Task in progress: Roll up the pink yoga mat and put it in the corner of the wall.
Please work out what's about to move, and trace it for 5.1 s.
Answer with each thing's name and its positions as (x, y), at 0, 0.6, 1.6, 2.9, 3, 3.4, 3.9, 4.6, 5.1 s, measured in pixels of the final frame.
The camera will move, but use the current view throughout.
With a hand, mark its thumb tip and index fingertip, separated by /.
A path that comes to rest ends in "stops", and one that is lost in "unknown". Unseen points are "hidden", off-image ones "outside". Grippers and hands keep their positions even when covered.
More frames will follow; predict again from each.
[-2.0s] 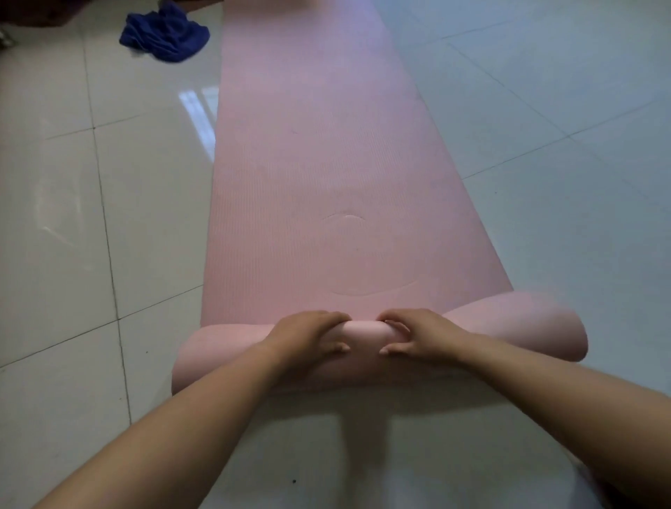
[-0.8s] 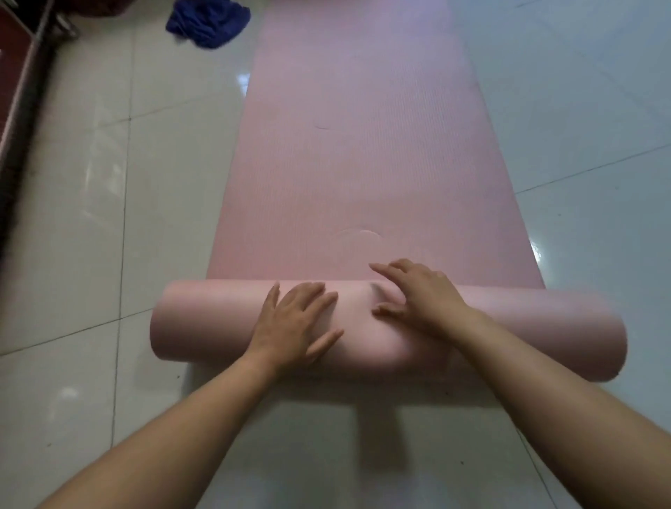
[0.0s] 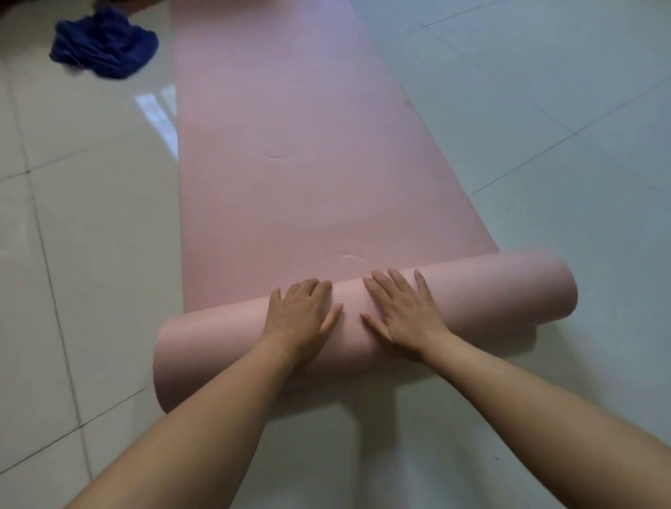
pink yoga mat: (330, 215) (339, 213) (320, 197) (335, 150) (333, 151) (300, 140) (290, 128) (325, 119) (305, 110)
left hand: (340, 302)/(329, 279) (328, 283)/(314, 261) (322, 288)/(317, 244) (311, 225)/(300, 192) (308, 218)/(299, 188) (308, 199)/(304, 178) (296, 167)/(296, 163) (305, 175)/(297, 152) (313, 175)/(311, 144)
right hand: (362, 312)/(367, 279) (360, 302)/(368, 281) (356, 345)/(353, 276) (321, 200)/(325, 190) (323, 206)/(330, 197) (320, 247)/(320, 192) (321, 205)/(323, 160) (312, 163)/(316, 144) (323, 200)/(322, 157)

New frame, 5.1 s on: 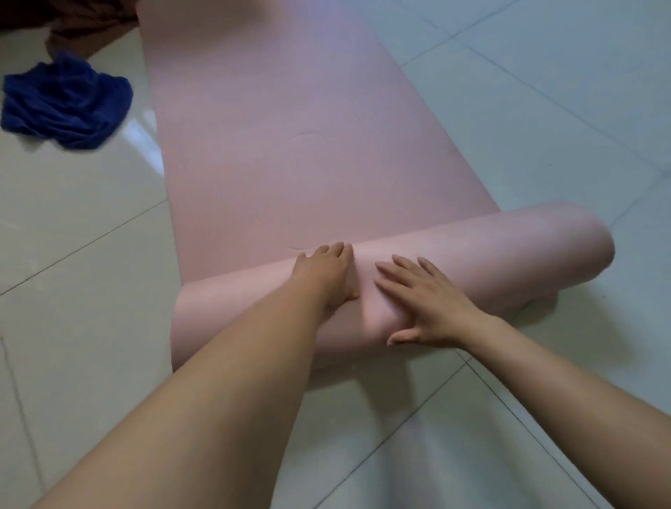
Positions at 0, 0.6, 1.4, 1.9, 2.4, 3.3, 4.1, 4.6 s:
pink yoga mat: (341, 205) (325, 185) (345, 151) (311, 133) (311, 131) (319, 104) (281, 82) (298, 62)
left hand: (359, 287)/(348, 239) (339, 250)/(332, 222) (334, 231)/(317, 193) (326, 185)/(314, 167) (317, 178)/(309, 157) (317, 201)/(309, 141) (306, 139)/(297, 103) (297, 95)/(294, 84)
right hand: (384, 336)/(372, 269) (373, 268)/(375, 220) (345, 193)/(350, 173) (354, 234)/(357, 179) (344, 193)/(348, 144) (335, 159)/(345, 129) (318, 146)/(332, 109) (321, 114)/(318, 78)

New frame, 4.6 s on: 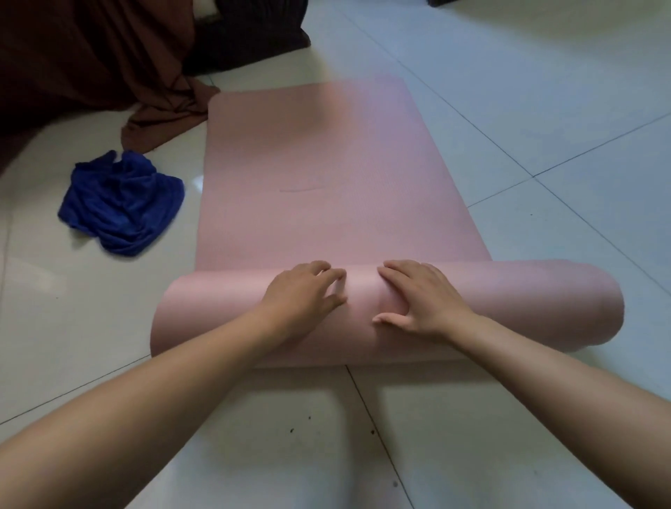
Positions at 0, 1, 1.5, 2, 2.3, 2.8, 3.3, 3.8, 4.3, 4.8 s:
pink yoga mat: (356, 247) (347, 222) (332, 218) (325, 220) (325, 219) (332, 206) (346, 185) (338, 175) (336, 160) (327, 143)
left hand: (347, 290)/(347, 265) (329, 285)/(326, 237) (324, 239)/(325, 222) (337, 237)/(332, 230) (314, 240)/(304, 235) (326, 243)/(312, 208) (324, 223)/(317, 202) (327, 228)/(314, 184) (315, 182)/(314, 164) (320, 171)/(310, 144)
right hand: (372, 316)/(377, 262) (368, 285)/(379, 246) (362, 292)/(370, 232) (363, 295)/(373, 224) (359, 296)/(359, 237) (349, 255)/(348, 201) (356, 253)/(352, 195) (350, 205)/(354, 174) (346, 191)/(346, 155) (332, 159)/(341, 143)

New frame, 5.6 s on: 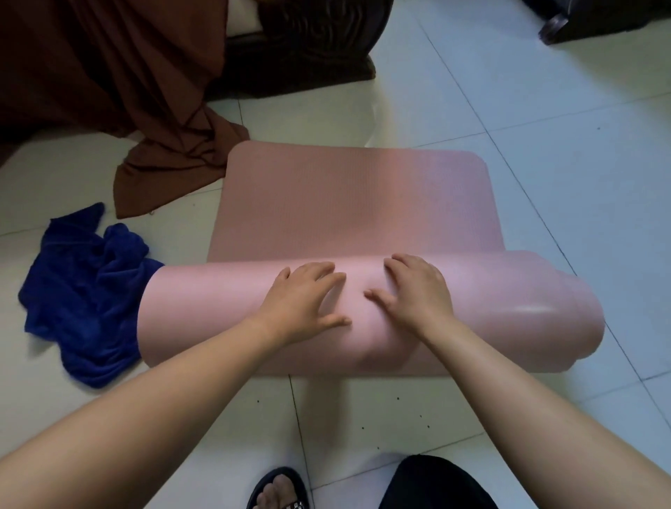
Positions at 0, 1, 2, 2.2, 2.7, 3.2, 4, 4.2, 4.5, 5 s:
pink yoga mat: (362, 278) (373, 236) (368, 192) (367, 189) (359, 175) (355, 161) (355, 140) (354, 142) (349, 145) (352, 155)
left hand: (350, 316)/(342, 269) (364, 262)/(343, 222) (356, 190)/(341, 172) (352, 193)/(339, 161) (336, 168)/(327, 145) (334, 153)/(321, 129) (297, 140)/(289, 116) (261, 145)/(256, 125) (212, 154)/(190, 134) (209, 167)/(183, 165)
right hand: (365, 287)/(386, 261) (374, 246)/(383, 206) (360, 187)/(375, 167) (359, 174)/(375, 157) (351, 178)/(364, 138) (341, 184)/(354, 141) (309, 171)/(321, 126) (280, 177)/(290, 125) (271, 177)/(284, 128) (277, 195)/(287, 146)

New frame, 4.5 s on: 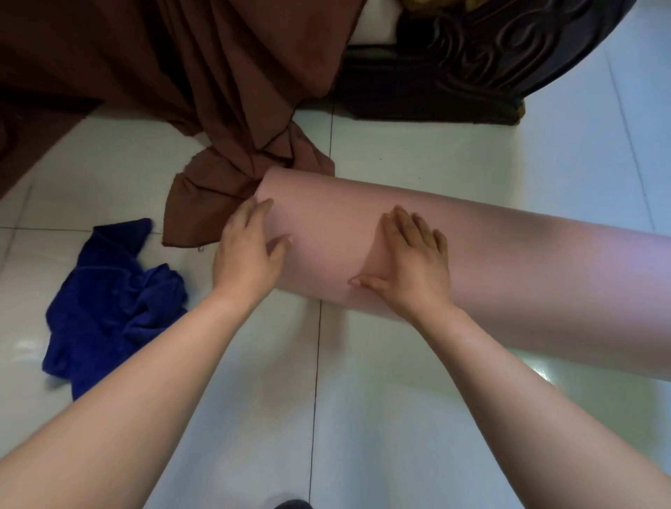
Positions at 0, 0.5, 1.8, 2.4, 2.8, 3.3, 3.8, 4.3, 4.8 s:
pink yoga mat: (477, 278) (474, 287) (516, 307) hidden hidden hidden hidden hidden hidden
left hand: (286, 232)/(265, 195) (278, 243)/(248, 223) (196, 201)/(110, 104) unknown
right hand: (353, 280)/(389, 213) (354, 305)/(386, 240) (387, 350)/(460, 242) unknown

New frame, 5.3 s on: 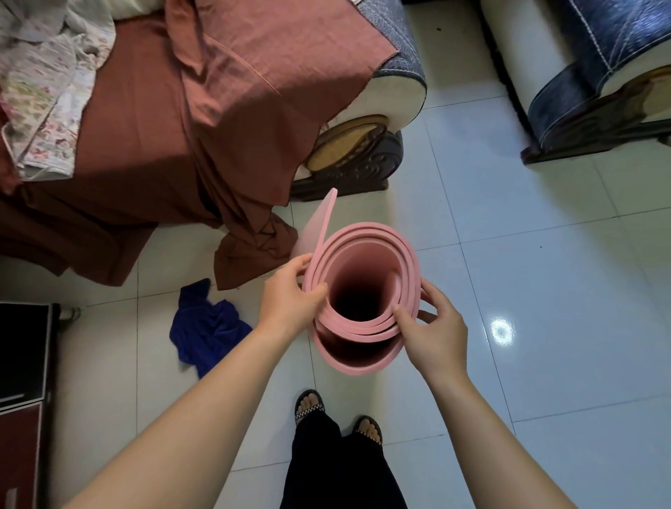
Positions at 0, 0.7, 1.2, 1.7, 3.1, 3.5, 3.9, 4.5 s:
pink yoga mat: (360, 294) (234, 480) hidden hidden hidden hidden hidden hidden
left hand: (324, 283)/(318, 254) (146, 493)/(119, 407) unknown
right hand: (396, 304)/(415, 276) (301, 491)/(332, 385) unknown

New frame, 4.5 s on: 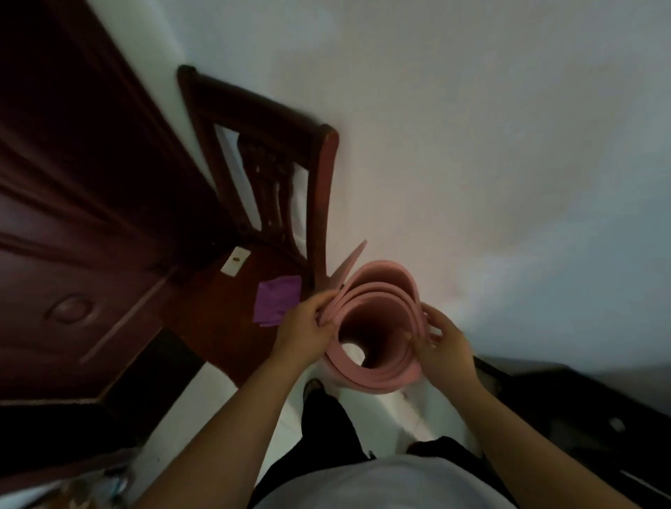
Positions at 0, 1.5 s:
pink yoga mat: (373, 329) (348, 280)
left hand: (335, 322)/(341, 290) (329, 274)/(332, 259)
right hand: (408, 333)/(412, 310) (366, 287)/(377, 275)

